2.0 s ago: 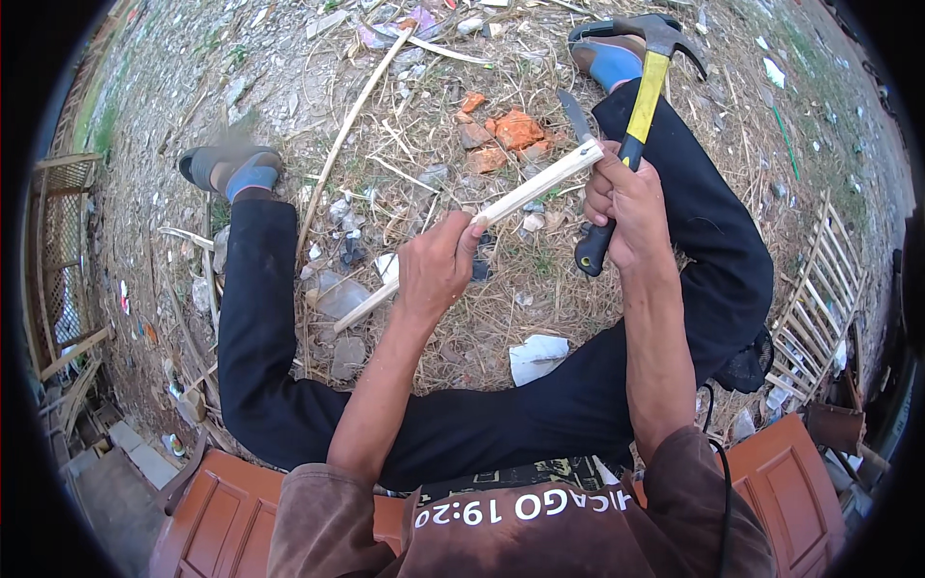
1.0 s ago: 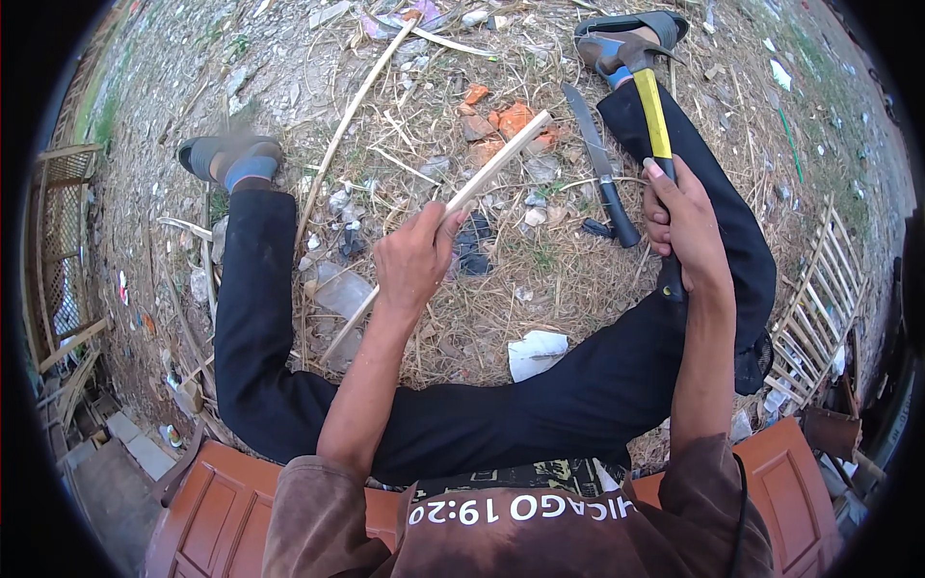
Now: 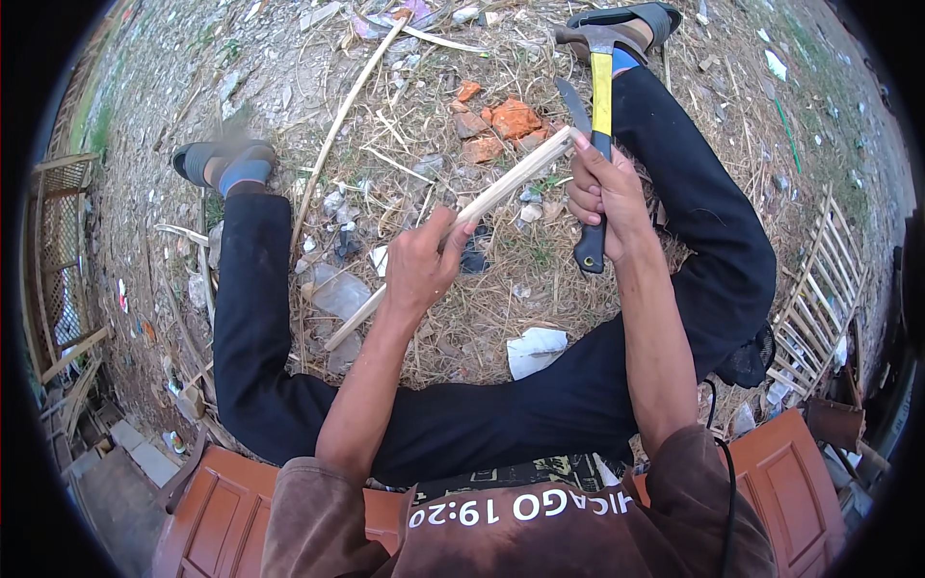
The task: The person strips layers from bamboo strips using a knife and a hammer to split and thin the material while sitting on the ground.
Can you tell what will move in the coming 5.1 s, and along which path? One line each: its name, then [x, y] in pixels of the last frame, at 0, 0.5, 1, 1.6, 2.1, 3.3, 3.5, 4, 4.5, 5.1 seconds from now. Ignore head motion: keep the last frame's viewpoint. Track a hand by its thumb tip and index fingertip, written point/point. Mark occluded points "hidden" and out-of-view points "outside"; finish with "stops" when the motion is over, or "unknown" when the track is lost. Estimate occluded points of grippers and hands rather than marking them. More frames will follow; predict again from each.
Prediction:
claw hammer with yellow and black handle: [601, 137] [602, 139] [611, 136] [593, 177] [603, 148] [620, 147] [605, 177] [584, 166] [593, 165] [591, 167]
pale thin bamboo strip: [448, 231] [450, 237] [421, 217] [426, 224] [423, 226] [418, 225] [418, 224] [422, 218] [415, 205] [407, 199]
left hand: [468, 223]/[452, 226] [470, 227]/[453, 233] [452, 204]/[443, 191] [469, 194]/[461, 173] [468, 193]/[462, 170] [457, 177]/[453, 173] [450, 173]/[450, 190] [452, 176]/[444, 192] [449, 171]/[437, 184] [439, 173]/[425, 182]
right hand: [578, 138]/[565, 143] [583, 141]/[572, 146] [591, 139]/[577, 145] [582, 194]/[585, 191] [596, 166]/[600, 154] [611, 160]/[607, 166] [600, 187]/[594, 194] [595, 186]/[602, 195] [601, 179]/[602, 179] [602, 180]/[597, 183]

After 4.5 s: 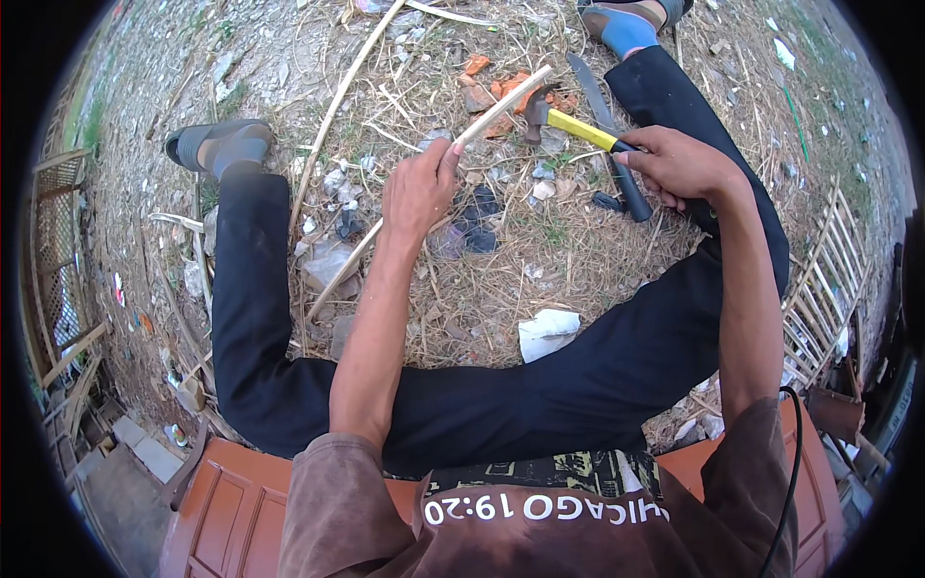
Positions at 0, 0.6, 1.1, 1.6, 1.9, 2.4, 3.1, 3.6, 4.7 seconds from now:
claw hammer with yellow and black handle: [610, 143] [609, 145] [612, 147] [603, 119] [584, 109] [575, 98] [533, 114] [499, 131] [656, 152]
pale thin bamboo strip: [422, 182] [414, 176] [413, 186] [441, 225] [440, 233] [435, 238] [436, 239] [432, 247] [429, 240]
left hand: [458, 146]/[445, 160] [448, 148]/[433, 158] [446, 160]/[435, 172] [472, 185]/[464, 196] [471, 187]/[462, 184] [470, 183]/[463, 180] [465, 186]/[455, 176] [451, 179]/[441, 174] [504, 187]/[508, 161]
right hand: [620, 158]/[619, 158] [620, 159]/[614, 161] [628, 157]/[612, 165] [634, 137]/[630, 134] [609, 110]/[606, 104] [604, 74]/[581, 69] [585, 41]/[590, 78] [470, 129]/[496, 155] [835, 105]/[803, 131]

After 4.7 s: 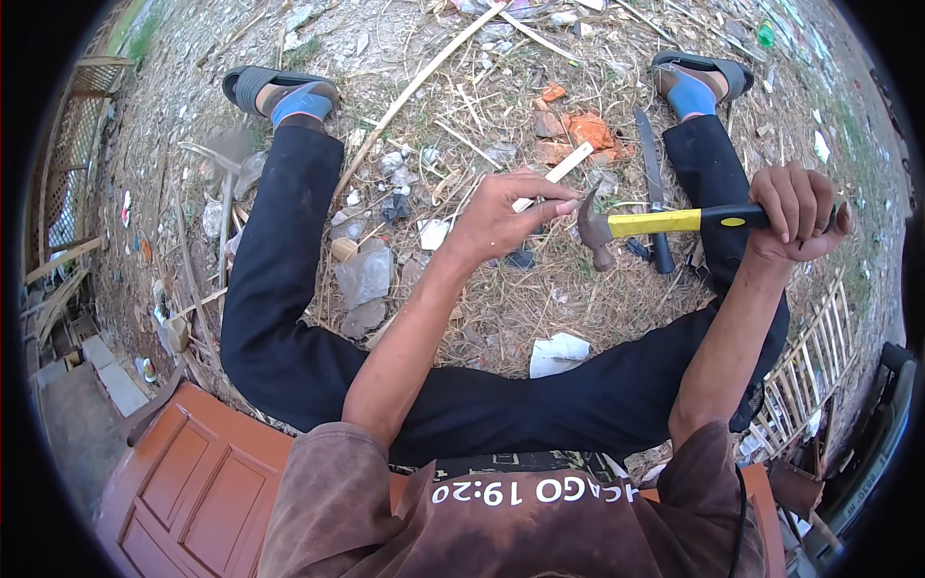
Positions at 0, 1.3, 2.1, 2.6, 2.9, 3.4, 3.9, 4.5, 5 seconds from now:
claw hammer with yellow and black handle: [701, 220] [699, 193] [686, 171] [689, 180] [687, 179] [670, 167] [650, 165] [654, 142] [685, 163]
wide tan bamboo slat: [214, 156] [214, 156] [214, 156] [214, 156] [214, 156] [211, 152] [210, 150] outside [676, 68]
left hand: [564, 215]/[572, 192] [265, 113]/[259, 102] [212, 207]/[211, 213] [217, 203]/[207, 199] [224, 200]/[213, 192] [253, 154]/[232, 166] [241, 158]/[243, 159] [366, 156]/[426, 110] [456, 204]/[508, 224]
right hand: [853, 217]/[822, 231] [792, 129]/[780, 167] [772, 95]/[769, 135] [769, 105]/[765, 145] [763, 104]/[760, 142] [738, 84]/[736, 122] [713, 86]/[709, 122] [623, 2]/[587, 21] [684, 53]/[652, 62]

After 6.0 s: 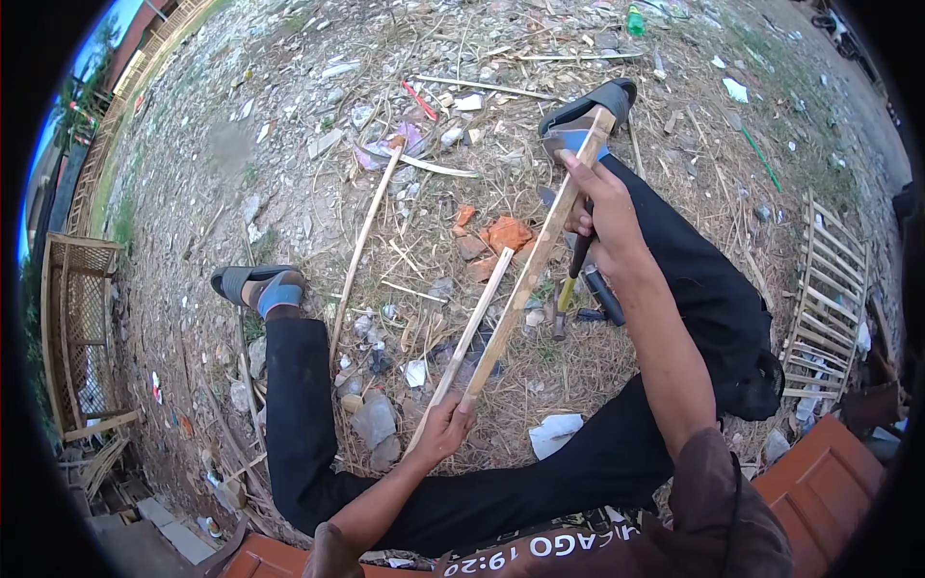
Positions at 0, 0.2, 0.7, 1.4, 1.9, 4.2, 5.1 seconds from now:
claw hammer with yellow and black handle: [575, 267] [588, 240] [548, 252] [528, 259] [543, 261] hidden [777, 248]
wide tan bamboo slat: [538, 260] [540, 248] [521, 238] [528, 264] [556, 290] hidden [589, 377]
left hand: [465, 400]/[470, 410] [468, 400]/[471, 409] [547, 390]/[536, 381] [627, 355]/[621, 357] [630, 384]/[617, 388] [533, 314]/[505, 286] [348, 276]/[348, 267]
right hand: [568, 161]/[562, 171] [576, 141]/[559, 150] [491, 151]/[497, 177] [454, 184]/[456, 189] [479, 175]/[478, 180] unknown

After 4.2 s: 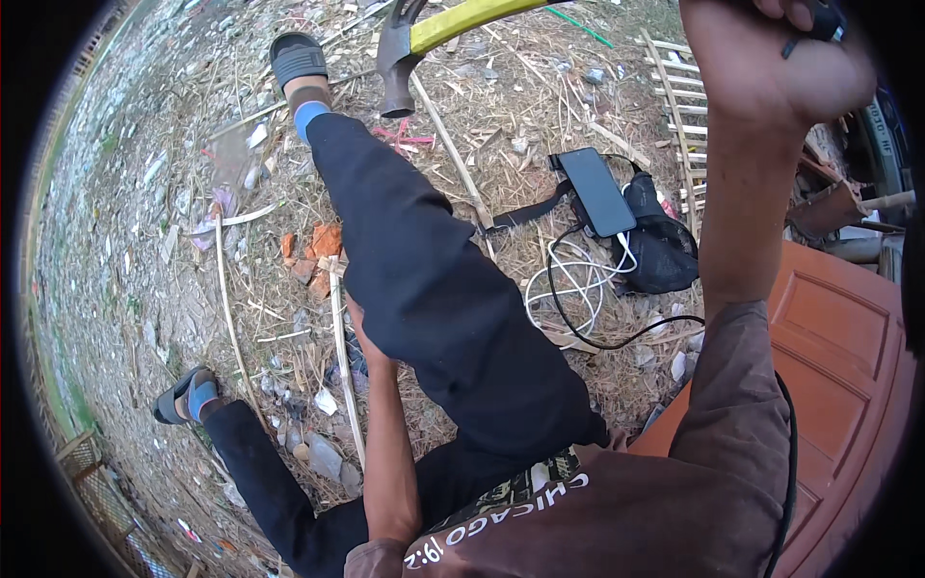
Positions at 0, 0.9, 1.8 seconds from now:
claw hammer with yellow and black handle: hidden [621, 106] [611, 135]
left hand: [386, 300]/[353, 288] [235, 351]/[232, 344] [215, 420]/[206, 440]

